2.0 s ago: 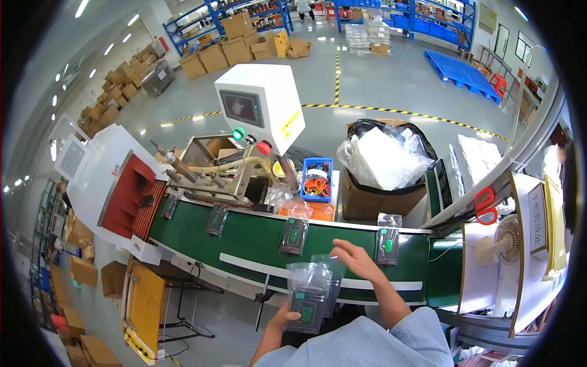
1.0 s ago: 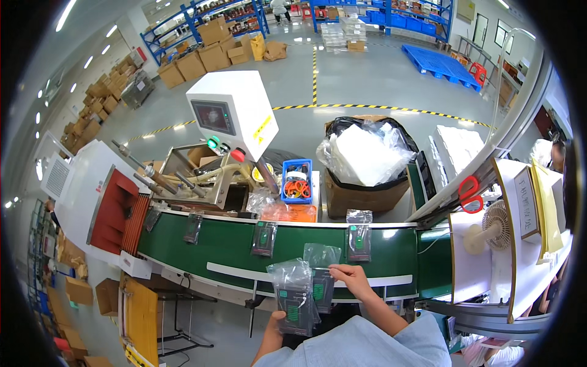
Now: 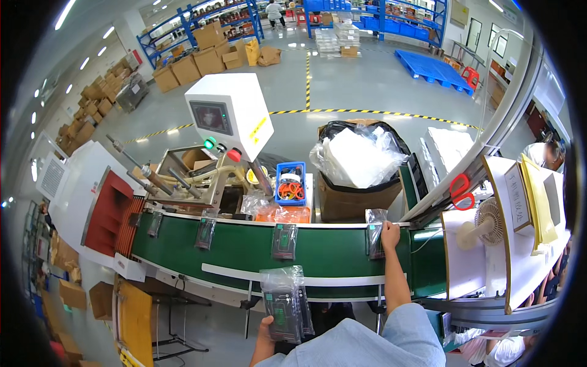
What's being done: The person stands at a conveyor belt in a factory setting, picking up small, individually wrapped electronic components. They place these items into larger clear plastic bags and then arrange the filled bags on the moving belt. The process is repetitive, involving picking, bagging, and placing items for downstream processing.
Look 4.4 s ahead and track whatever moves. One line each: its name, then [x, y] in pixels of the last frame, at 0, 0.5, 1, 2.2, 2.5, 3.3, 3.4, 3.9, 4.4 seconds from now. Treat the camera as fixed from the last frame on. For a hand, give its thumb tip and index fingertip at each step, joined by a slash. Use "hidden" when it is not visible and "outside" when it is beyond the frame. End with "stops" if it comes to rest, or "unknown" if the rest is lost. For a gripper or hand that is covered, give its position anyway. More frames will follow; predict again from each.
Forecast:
small bunch of bagged black components, dwindling to one: [286, 305] [286, 303] [288, 301] [263, 288] [259, 288] [274, 290] [275, 291] [286, 294] [276, 294]
black component in clear bag: [376, 236] [362, 238] [225, 234] stops
black component in clear bag: hidden hidden hidden [353, 266] [417, 237] [369, 235] [369, 234] [273, 236] [273, 236]
left hand: [271, 317]/[286, 306] [276, 317]/[290, 304] [279, 318]/[291, 306] [257, 302]/[273, 280] [254, 301]/[265, 283] [268, 300]/[280, 292] [269, 300]/[281, 293] [278, 306]/[289, 297] [273, 306]/[276, 292]
right hand: [385, 224]/[385, 226] [373, 223]/[378, 223] [309, 260]/[305, 259] [362, 247]/[360, 246] [428, 218]/[428, 217] [377, 224]/[381, 223] [376, 223]/[382, 222] [299, 273]/[298, 276] [311, 259]/[309, 261]

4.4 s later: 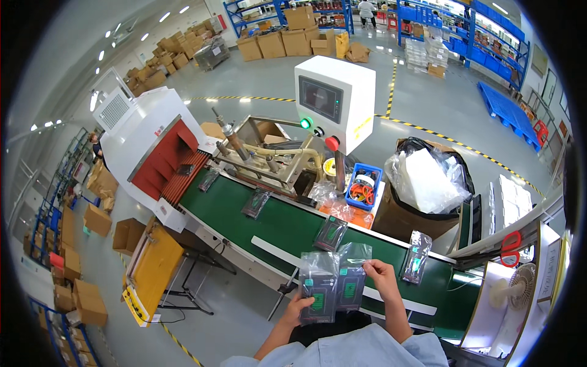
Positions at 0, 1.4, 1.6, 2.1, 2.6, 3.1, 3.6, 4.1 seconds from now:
small bunch of bagged black components, dwindling to one: [318, 289] [293, 274] [299, 276] [315, 283] [326, 289] [290, 268] [282, 270] [289, 271]
black component in clear bag: [351, 279] [451, 272] [434, 267] [415, 258] [425, 258] stops
black component in clear bag: hidden hidden hidden hidden [339, 286] [348, 312] [461, 271] [460, 275]
left hand: [311, 300]/[318, 287] [281, 281]/[296, 271] [287, 282]/[303, 274] [308, 289]/[317, 282] [316, 296]/[323, 289] [283, 274]/[296, 266] [270, 275]/[285, 267] [279, 276]/[291, 265]
right hand: [366, 266]/[362, 267] [462, 257]/[461, 259] [444, 257]/[444, 258] [425, 251]/[429, 251] [347, 284]/[341, 280] [355, 297]/[353, 298] [478, 257]/[477, 257] [471, 261]/[471, 262]

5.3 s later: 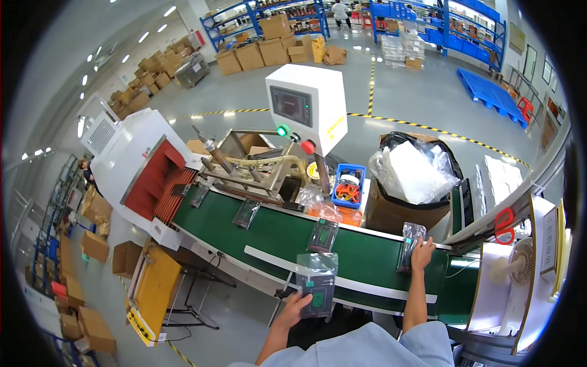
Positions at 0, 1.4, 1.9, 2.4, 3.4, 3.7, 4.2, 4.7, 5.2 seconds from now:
small bunch of bagged black components, dwindling to one: [316, 286] [359, 291] [463, 260] [431, 255] [314, 234] stops
black component in clear bag: [411, 249] [241, 212] stops
black component in clear bag: hidden hidden hidden hidden hidden [456, 366] [456, 366] outside outside
left hand: [310, 297]/[316, 290] [344, 302]/[350, 297] [327, 300]/[331, 296] [323, 299]/[326, 296] [300, 309]/[306, 306] [354, 356]/[358, 355] [432, 344]/[437, 329] [449, 359]/[452, 345] outside
right hand: [422, 238]/[428, 239] [378, 284]/[375, 281] [473, 247]/[471, 248] [443, 244]/[443, 247] [383, 276]/[388, 270] outside [426, 360]/[428, 360] [435, 357]/[434, 357] outside

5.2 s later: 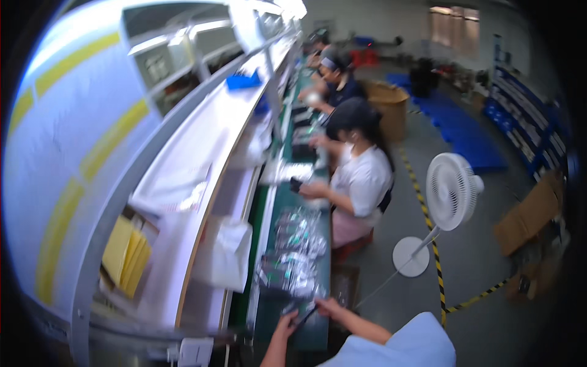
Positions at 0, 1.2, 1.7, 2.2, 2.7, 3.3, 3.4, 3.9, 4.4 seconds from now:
black component in clear bag: hidden outside outside outside [182, 364] outside stops
black component in clear bag: [305, 310] outside outside outside outside outside outside outside outside
left hand: [303, 309]/[303, 303] outside outside outside outside outside outside outside outside
right hand: [316, 301]/[318, 302] outside outside outside [182, 349]/[183, 348] outside outside outside [178, 365]/[184, 366]

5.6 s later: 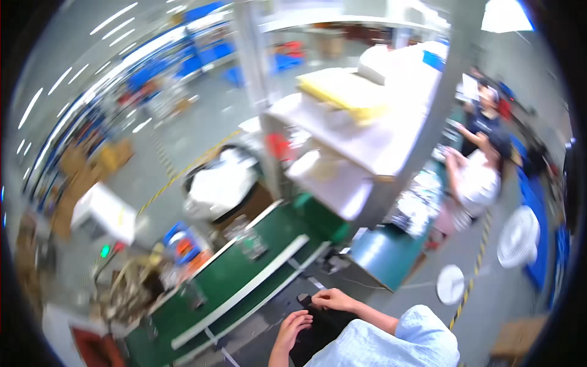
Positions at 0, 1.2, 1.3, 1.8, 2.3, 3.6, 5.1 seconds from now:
thick stack of bagged black components: hidden [423, 199] [423, 198] [409, 219] [405, 236] [382, 339] outside
left hand: [303, 316]/[308, 312] [392, 228]/[391, 230] [393, 228]/[389, 230] [375, 251]/[371, 252] [368, 261]/[367, 260] [348, 340]/[322, 336] outside
right hand: [316, 301]/[315, 303] [421, 181]/[422, 187] [421, 181]/[422, 187] [407, 190]/[409, 196] [386, 237]/[385, 232] [379, 327]/[360, 332] [236, 325]/[239, 324]

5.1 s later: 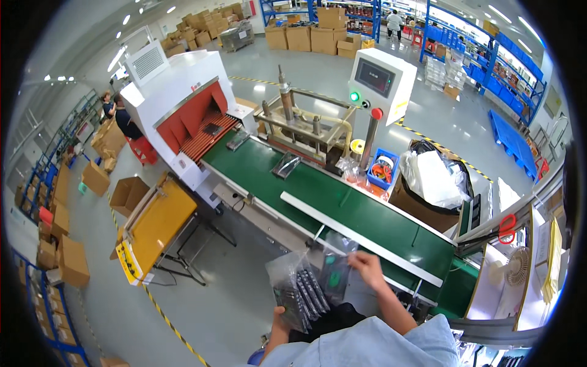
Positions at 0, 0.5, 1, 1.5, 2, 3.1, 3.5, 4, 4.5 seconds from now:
thick stack of bagged black components: [299, 292] [284, 270] [295, 252] [291, 245] [276, 214] [283, 235] [283, 225] [294, 211] [312, 225]
black component in clear bag: [336, 271] [354, 206] [291, 149] stops
black component in clear bag: hidden hidden hidden [307, 222] [340, 226] [357, 179] stops
black component in clear bag: hidden hidden hidden hidden hidden [304, 231] [319, 241] [426, 252] [402, 232]
left hand: [279, 310]/[293, 295] [272, 276]/[283, 263] [273, 267]/[288, 256] [271, 262]/[288, 252] [265, 234]/[277, 219] [267, 254]/[281, 243] [274, 242]/[288, 230] [282, 222]/[300, 209] [297, 236]/[310, 226]
right hand: [351, 258]/[350, 259] [369, 199]/[370, 203] [328, 216]/[325, 216] [319, 224]/[318, 223] [354, 222]/[352, 224] [312, 211]/[309, 210] [325, 223]/[326, 228] [439, 237]/[437, 240] [412, 224]/[413, 228]

